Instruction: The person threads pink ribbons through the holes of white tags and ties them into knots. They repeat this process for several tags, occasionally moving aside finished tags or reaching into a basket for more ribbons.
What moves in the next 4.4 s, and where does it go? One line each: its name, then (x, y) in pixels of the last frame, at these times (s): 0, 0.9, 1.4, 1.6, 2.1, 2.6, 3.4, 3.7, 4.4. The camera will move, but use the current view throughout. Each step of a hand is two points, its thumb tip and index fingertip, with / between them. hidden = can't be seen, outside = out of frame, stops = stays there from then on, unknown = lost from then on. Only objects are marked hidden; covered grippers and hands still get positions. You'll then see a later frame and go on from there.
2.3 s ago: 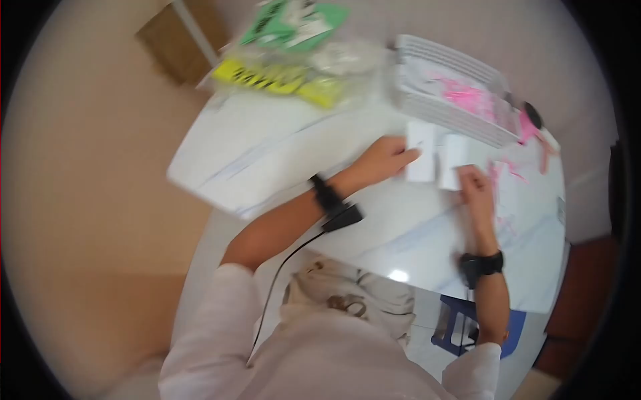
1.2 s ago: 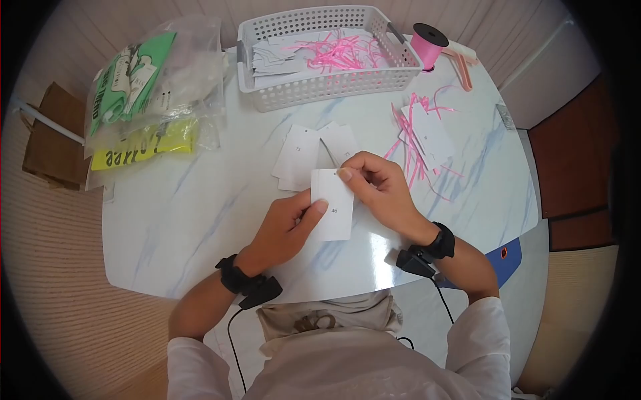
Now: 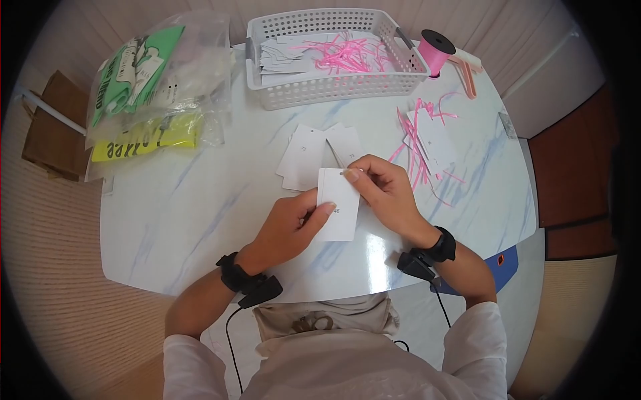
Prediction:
white paper tag: (338, 205) (338, 211) (331, 212) (312, 195) (302, 186) (289, 171) (254, 156) (266, 171) (295, 196)
white paper tag: (335, 204) (338, 210) (331, 212) (312, 195) (302, 186) (289, 171) (254, 156) (266, 171) (295, 196)
pink ribbon strip: hidden hidden hidden hidden (334, 65) (324, 50) (355, 205) (358, 214) (317, 235)
left hand: (330, 207)/(334, 196) (332, 214)/(329, 213) (321, 197)/(345, 207) (298, 181)/(324, 189) (285, 170)/(316, 179) (269, 153)/(305, 146) (236, 141)/(269, 125) (247, 151)/(287, 145) (283, 174)/(319, 183)
right hand: (347, 175)/(344, 179) (343, 182)/(343, 188) (341, 183)/(343, 193) (334, 106)/(334, 112) (335, 68)/(341, 70) (339, 40)/(335, 45) (393, 237)/(386, 241) (416, 193)/(406, 193) (328, 178)/(318, 186)

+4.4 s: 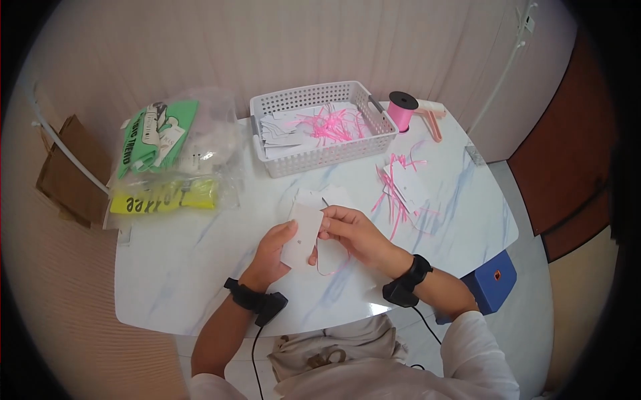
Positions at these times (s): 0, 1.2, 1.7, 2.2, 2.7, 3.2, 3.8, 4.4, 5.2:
white paper tag: (301, 237) (301, 241) (303, 240) (295, 237) (300, 245) (296, 236) (299, 230) (314, 239) (317, 241)
white paper tag: (301, 237) (301, 241) (303, 240) (295, 237) (300, 245) (296, 236) (299, 230) (314, 239) (317, 241)
pink ribbon strip: (320, 262) (353, 258) (330, 224) (364, 245) (367, 246) (337, 265) (353, 256) (345, 253) (343, 253)
left hand: (292, 221)/(318, 226) (290, 221)/(316, 227) (293, 222)/(317, 228) (285, 217)/(314, 217) (289, 224)/(318, 232) (286, 217)/(313, 215) (291, 214)/(311, 216) (310, 225)/(321, 238) (315, 232)/(324, 233)
right hand: (324, 220)/(318, 227) (330, 222)/(316, 221) (342, 209)/(329, 210) (330, 225)/(318, 231) (329, 237)/(316, 247) (334, 216)/(312, 230) (334, 216)/(331, 217) (337, 231)/(342, 228) (333, 227)/(336, 229)

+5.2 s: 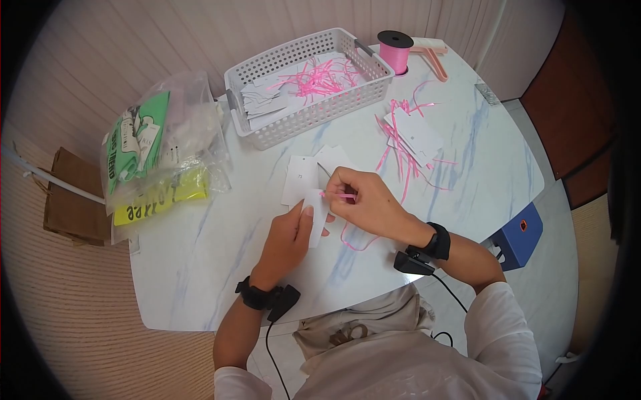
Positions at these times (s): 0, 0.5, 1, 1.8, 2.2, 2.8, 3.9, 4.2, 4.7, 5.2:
white paper tag: (316, 217) (315, 218) (314, 219) (314, 218) (322, 224) (323, 225) (323, 232) (314, 222) (304, 217) (306, 219)
white paper tag: (316, 217) (315, 218) (314, 219) (314, 218) (322, 224) (323, 225) (323, 232) (314, 222) (304, 217) (306, 219)
pink ribbon strip: (346, 228) (351, 230) (352, 230) (349, 231) (348, 234) (337, 236) (342, 197) (317, 199) (311, 196) (315, 193)
left hand: (310, 208)/(323, 206) (309, 208)/(322, 204) (308, 206)/(322, 203) (308, 207)/(321, 200) (313, 211)/(327, 205) (311, 215)/(322, 209) (314, 218)/(334, 207) (302, 207)/(318, 193) (293, 201)/(307, 186) (298, 203)/(313, 191)
right hand: (329, 200)/(334, 200) (328, 196)/(330, 194) (328, 196)/(332, 196) (326, 197)/(333, 196) (328, 190)/(320, 193) (345, 154)/(338, 165) (408, 117)/(397, 116) (392, 120)/(385, 109) (336, 209)/(310, 199) (338, 210)/(321, 206)

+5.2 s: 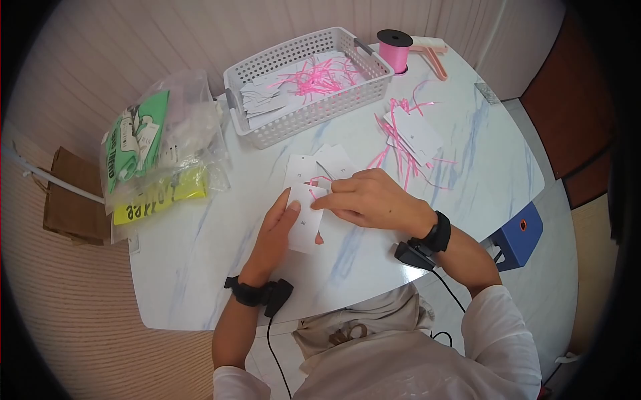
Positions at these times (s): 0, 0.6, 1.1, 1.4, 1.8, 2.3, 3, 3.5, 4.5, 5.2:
white paper tag: (306, 218) (304, 218) (301, 215) (295, 212) (307, 218) (314, 222) (311, 217) (328, 230) (319, 226) (324, 237)
white paper tag: (306, 218) (304, 218) (301, 215) (295, 212) (307, 218) (314, 222) (311, 217) (328, 230) (314, 221) (309, 239)
pink ribbon strip: (314, 192) (314, 193) (317, 192) (310, 172) (321, 190) (326, 190) (325, 185) (351, 198) (328, 194) (325, 202)
left hand: (297, 202)/(312, 190) (296, 199)/(309, 189) (292, 197)/(306, 180) (286, 197)/(299, 179) (298, 202)/(313, 187) (306, 208)/(320, 191) (302, 203)/(314, 188) (320, 221)/(334, 206) (320, 219)/(328, 205) (281, 195)/(297, 191)
right hand: (337, 209)/(320, 205) (335, 212)/(321, 210) (331, 200)/(327, 199) (335, 168)/(325, 174) (335, 172)/(325, 182) (332, 180)/(329, 190) (332, 183)/(331, 191) (336, 184)/(337, 195) (329, 190)/(325, 206) (330, 192)/(324, 208)

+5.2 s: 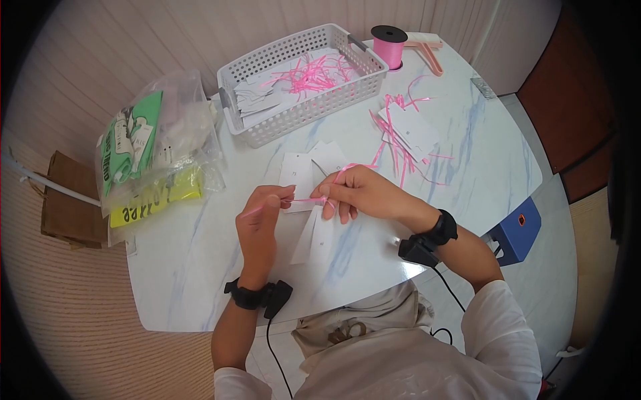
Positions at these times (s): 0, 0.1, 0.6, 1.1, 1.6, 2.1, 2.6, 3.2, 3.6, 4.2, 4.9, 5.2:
white paper tag: (320, 236) (329, 228) (320, 216) (324, 219) (324, 226) (323, 221) (321, 231) (340, 232) (345, 241) (326, 223) (326, 216) (327, 212)
white paper tag: (304, 238) (308, 234) (299, 215) (308, 223) (321, 226) (323, 221) (319, 231) (340, 232) (342, 243) (324, 225) (326, 218) (327, 212)
pink ribbon strip: (320, 200) (319, 198) (317, 204) (315, 201) (312, 214) (322, 207) (310, 201) (315, 214) (336, 235) (319, 216) (308, 215) (307, 226)
left hand: (275, 195)/(291, 190) (270, 198)/(287, 193) (284, 201)/(298, 200) (278, 207)/(281, 181) (328, 235)/(313, 186) (321, 225)/(323, 198) (295, 213)/(314, 192) (249, 189)/(310, 194) (304, 209)/(316, 208) (295, 202)/(301, 199) (268, 190)/(279, 189) (277, 192)/(287, 193)
right hand: (325, 190)/(319, 207) (327, 184)/(319, 198) (328, 182)/(321, 183) (325, 197)/(321, 190) (318, 213)/(309, 201) (328, 201)/(313, 190) (327, 200)/(316, 191) (329, 204)/(318, 192) (330, 210)/(313, 206) (327, 206)/(312, 198) (321, 219)/(317, 212) (319, 233)/(314, 222)

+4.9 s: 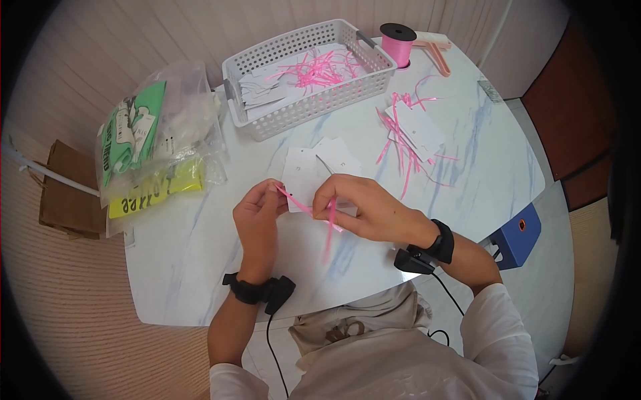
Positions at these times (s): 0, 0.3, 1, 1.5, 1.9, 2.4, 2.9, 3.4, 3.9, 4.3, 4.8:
white paper tag: (329, 213) (330, 209) (392, 93) (427, 100) stops
white paper tag: (329, 215) (330, 209) (390, 95) (425, 103) stops
pink ribbon strip: (311, 211) (309, 222) (398, 97) (418, 99) stops
white paper tag: (301, 172) (301, 172) (301, 172) (302, 175) (287, 170) (298, 182) (320, 202) (322, 208) stops
white paper tag: (339, 158) (339, 158) (339, 158) (347, 161) (361, 138) (303, 179) (319, 201) (321, 207) stops
left hand: (272, 185)/(283, 184) (280, 187)/(291, 188) (256, 183)/(267, 176) (290, 176)/(271, 183) (283, 179)/(273, 191) (308, 194)/(312, 193) (315, 206)/(325, 214) (313, 208)/(312, 228) (313, 210)/(314, 229) (311, 207)/(311, 230) (312, 208)/(308, 230)
right hand: (325, 216)/(322, 208) (322, 230)/(318, 219) (388, 108)/(395, 89) (343, 166)/(360, 156) (355, 152)/(362, 156) (322, 188)/(324, 185) (326, 181)/(326, 184) stops

